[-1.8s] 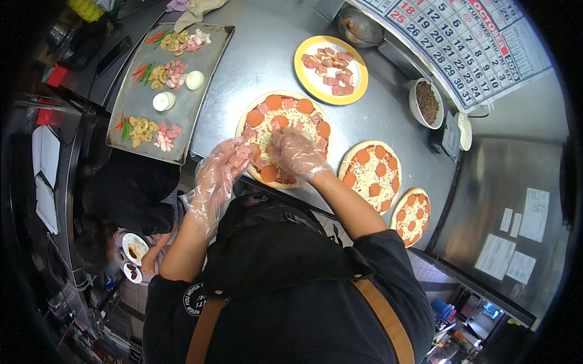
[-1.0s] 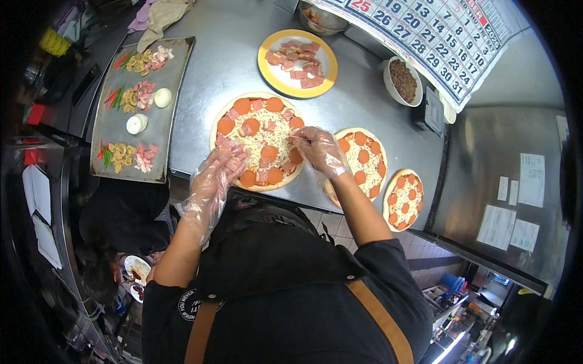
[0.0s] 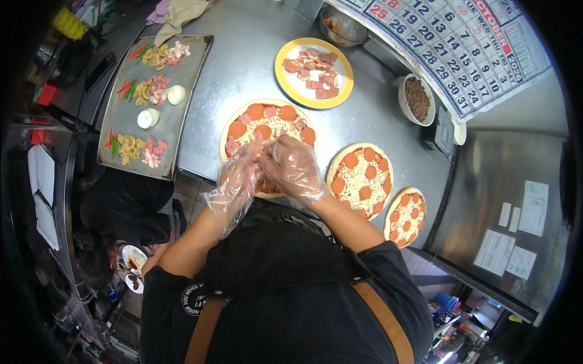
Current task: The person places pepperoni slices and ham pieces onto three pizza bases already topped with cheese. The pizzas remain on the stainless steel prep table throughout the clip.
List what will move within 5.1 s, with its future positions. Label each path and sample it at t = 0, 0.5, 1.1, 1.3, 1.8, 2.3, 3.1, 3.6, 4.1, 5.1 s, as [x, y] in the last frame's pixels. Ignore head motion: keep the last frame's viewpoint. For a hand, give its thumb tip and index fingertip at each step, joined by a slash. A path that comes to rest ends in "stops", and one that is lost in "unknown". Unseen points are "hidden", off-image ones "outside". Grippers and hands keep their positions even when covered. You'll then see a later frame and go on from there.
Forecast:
handful of ham pieces: [256, 161] [253, 157] [228, 161] [227, 163] [227, 164] [247, 158] [240, 158] [217, 160] [267, 155] [356, 176]
left hand: [250, 147]/[263, 143] [248, 142]/[254, 136] [216, 149]/[223, 144] [218, 148]/[225, 144] [218, 152]/[222, 146] [235, 144]/[243, 139] [231, 149]/[236, 141] [209, 153]/[214, 148] [264, 151]/[264, 145] [358, 169]/[355, 170]
right hand: [264, 159]/[269, 153] [265, 145]/[272, 147] [281, 140]/[288, 142] [292, 132]/[298, 132] [283, 132]/[290, 130] [260, 148]/[263, 144] [277, 151]/[281, 153] [288, 129]/[293, 131] [276, 160]/[280, 154] [367, 180]/[368, 172]

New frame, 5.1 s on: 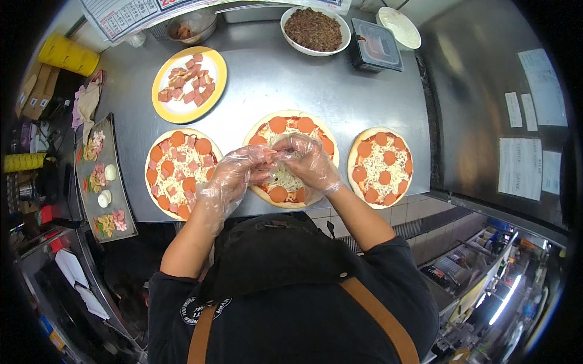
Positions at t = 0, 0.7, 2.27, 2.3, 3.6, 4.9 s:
left hand: [260, 152]/[266, 151] [259, 151]/[261, 152] [135, 134]/[139, 116] [134, 130]/[141, 114] [183, 94]/[184, 91] [183, 125]/[177, 125]
right hand: [277, 157]/[275, 147] [270, 162]/[270, 155] [200, 192]/[201, 189] [198, 197]/[198, 194] [235, 151]/[240, 153] [190, 107]/[194, 106]

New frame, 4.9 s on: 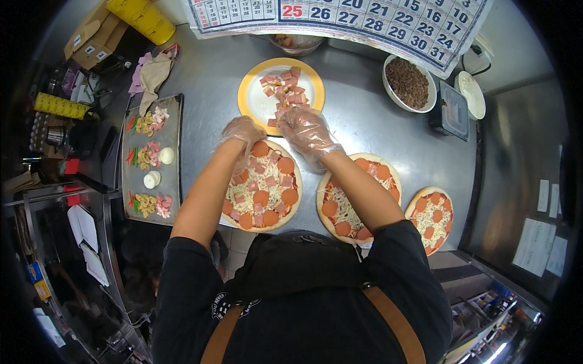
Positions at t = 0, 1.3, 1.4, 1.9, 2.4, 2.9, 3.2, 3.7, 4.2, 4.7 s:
handful of ham pieces: [248, 135] [223, 190] [222, 198] [227, 198] [294, 194] [316, 195] [314, 186] [316, 198] [323, 217] [297, 223]
left hand: [262, 134]/[253, 131] [214, 200]/[214, 195] [219, 206]/[217, 199] [244, 194]/[244, 185] [304, 192]/[302, 194] [332, 197]/[322, 195] [331, 190]/[316, 184] [309, 183]/[325, 184] [318, 212]/[325, 202] [287, 214]/[305, 205]
right hand: [280, 121]/[283, 121] [253, 127]/[261, 118] [258, 127]/[266, 119] [301, 99]/[306, 98] [394, 180]/[394, 181] [393, 175]/[396, 176] [398, 178]/[402, 181] [336, 219]/[339, 209] [344, 216]/[340, 213] [337, 216]/[343, 217]

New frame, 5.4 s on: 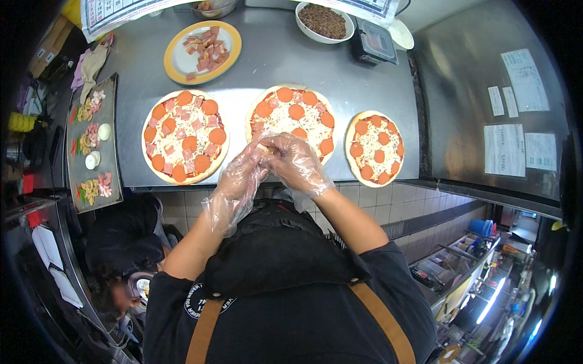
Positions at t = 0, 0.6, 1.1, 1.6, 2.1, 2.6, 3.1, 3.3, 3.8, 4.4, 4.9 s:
handful of ham pieces: [261, 151] [274, 157] [275, 156] [271, 158] [264, 152] [274, 164] [277, 164] [277, 165] [269, 156] [286, 163] [286, 164]
left hand: [256, 150]/[265, 138] [268, 144]/[275, 142] [270, 145]/[275, 142] [263, 139]/[272, 139] [256, 138]/[265, 138] [272, 153]/[275, 149] [275, 153]/[281, 150] [274, 149]/[281, 147] [261, 142]/[269, 142] [281, 152]/[286, 149] [285, 154]/[290, 153]
right hand: [263, 154]/[262, 143] [280, 145]/[277, 134] [282, 147]/[281, 140] [276, 160]/[278, 143] [298, 167]/[301, 165] [285, 153]/[284, 144] [286, 155]/[290, 147] [286, 162]/[288, 151] [325, 155]/[326, 154] [313, 155]/[313, 143] [298, 158]/[299, 149]

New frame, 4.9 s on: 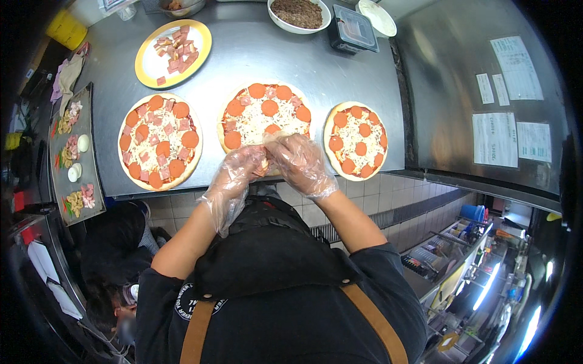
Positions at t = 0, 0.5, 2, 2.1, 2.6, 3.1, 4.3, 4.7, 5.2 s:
handful of ham pieces: [261, 163] [260, 164] [234, 164] [230, 165] [236, 153] [237, 154] [233, 158] stops
left hand: [259, 153]/[265, 151] [257, 149]/[264, 148] [220, 149]/[239, 148] [216, 150]/[236, 146] [232, 150]/[237, 137] [236, 156]/[233, 144] [231, 157]/[230, 145] stops
right hand: [272, 157]/[271, 148] [272, 160]/[272, 151] [253, 113]/[255, 108] [251, 112]/[258, 107] [239, 157]/[243, 147] [245, 155]/[243, 142] [253, 148]/[253, 142] [260, 136]/[267, 137] [280, 128]/[284, 124]

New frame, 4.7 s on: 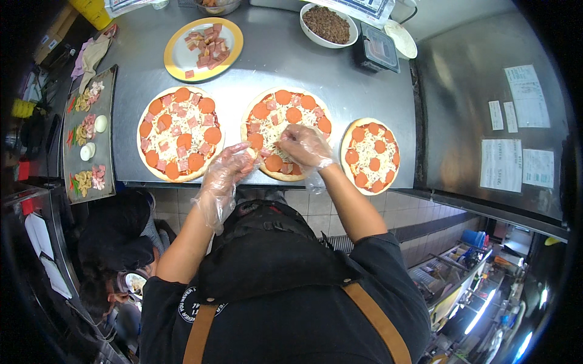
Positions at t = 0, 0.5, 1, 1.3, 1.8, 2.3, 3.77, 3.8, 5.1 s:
handful of ham pieces: [248, 157] [250, 160] [258, 154] [251, 164] [243, 162] [247, 160] [268, 152] stops
left hand: [246, 158]/[246, 146] [249, 159]/[249, 148] [255, 153]/[256, 142] [266, 158]/[271, 146] [252, 160]/[249, 143] [249, 159]/[250, 147] [272, 155]/[271, 145] stops
right hand: [283, 141]/[289, 143] [301, 136]/[305, 133] [286, 142]/[288, 137] [269, 152]/[275, 153] [305, 139]/[308, 138] [304, 146]/[307, 147] [282, 154]/[282, 148] [282, 154]/[283, 148] [276, 156]/[279, 142]

